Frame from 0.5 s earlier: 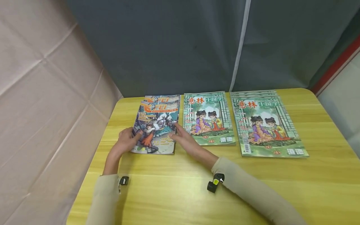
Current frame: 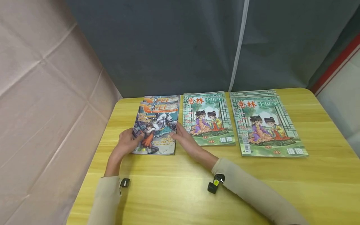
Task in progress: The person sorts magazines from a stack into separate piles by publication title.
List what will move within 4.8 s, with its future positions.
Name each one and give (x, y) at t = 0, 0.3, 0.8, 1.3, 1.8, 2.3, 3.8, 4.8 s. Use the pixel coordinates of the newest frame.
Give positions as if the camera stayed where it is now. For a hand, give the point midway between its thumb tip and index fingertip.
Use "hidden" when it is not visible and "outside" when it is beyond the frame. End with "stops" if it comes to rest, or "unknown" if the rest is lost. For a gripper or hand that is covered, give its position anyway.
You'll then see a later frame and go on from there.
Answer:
green magazine with two girls on cover: (208, 118) (208, 118) (208, 118) (208, 118) (206, 118) (207, 118) (211, 115) (249, 124)
left hand: (137, 133) (135, 129) (158, 119) (188, 121) (191, 118) (185, 114) (187, 115) (224, 121)

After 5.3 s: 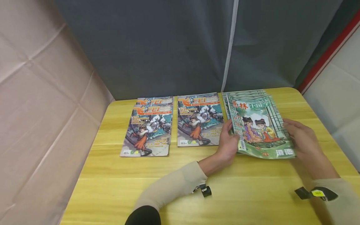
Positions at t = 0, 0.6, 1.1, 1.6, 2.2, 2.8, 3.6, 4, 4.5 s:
left hand: (236, 127) (243, 132) (241, 132) (241, 132) (214, 117) (177, 120) (180, 123) (178, 120) (179, 124)
right hand: (282, 119) (291, 122) (287, 124) (288, 123) (263, 119) (229, 121) (222, 122) (222, 121) (227, 120)

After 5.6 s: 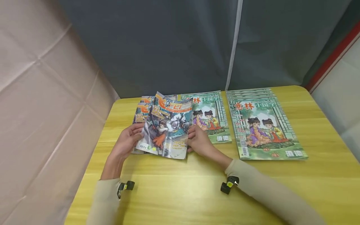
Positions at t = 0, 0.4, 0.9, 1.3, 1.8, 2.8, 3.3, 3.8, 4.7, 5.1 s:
comic magazine with orange title: (167, 126) (154, 135) (151, 137) (151, 139) stops
green magazine with two girls on cover: (205, 117) (205, 117) (205, 117) (205, 117) (205, 117) (205, 117) (201, 117) (199, 119) (199, 118) (214, 121)
left hand: (143, 131) (129, 139) (127, 141) (127, 146) (133, 135) (185, 117) (183, 116) (180, 113) (179, 115) (194, 117)
right hand: (186, 138) (173, 147) (168, 147) (168, 145) (177, 138) (219, 115) (221, 115) (221, 113) (222, 113) (241, 113)

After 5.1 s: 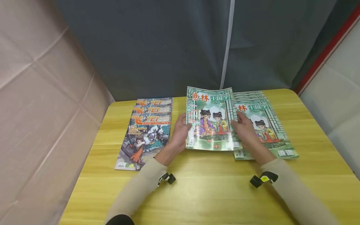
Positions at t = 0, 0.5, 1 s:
green magazine with two girls on cover: (211, 119) (241, 127) (255, 134)
left hand: (190, 118) (221, 124) (236, 128)
right hand: (236, 115) (263, 117) (277, 123)

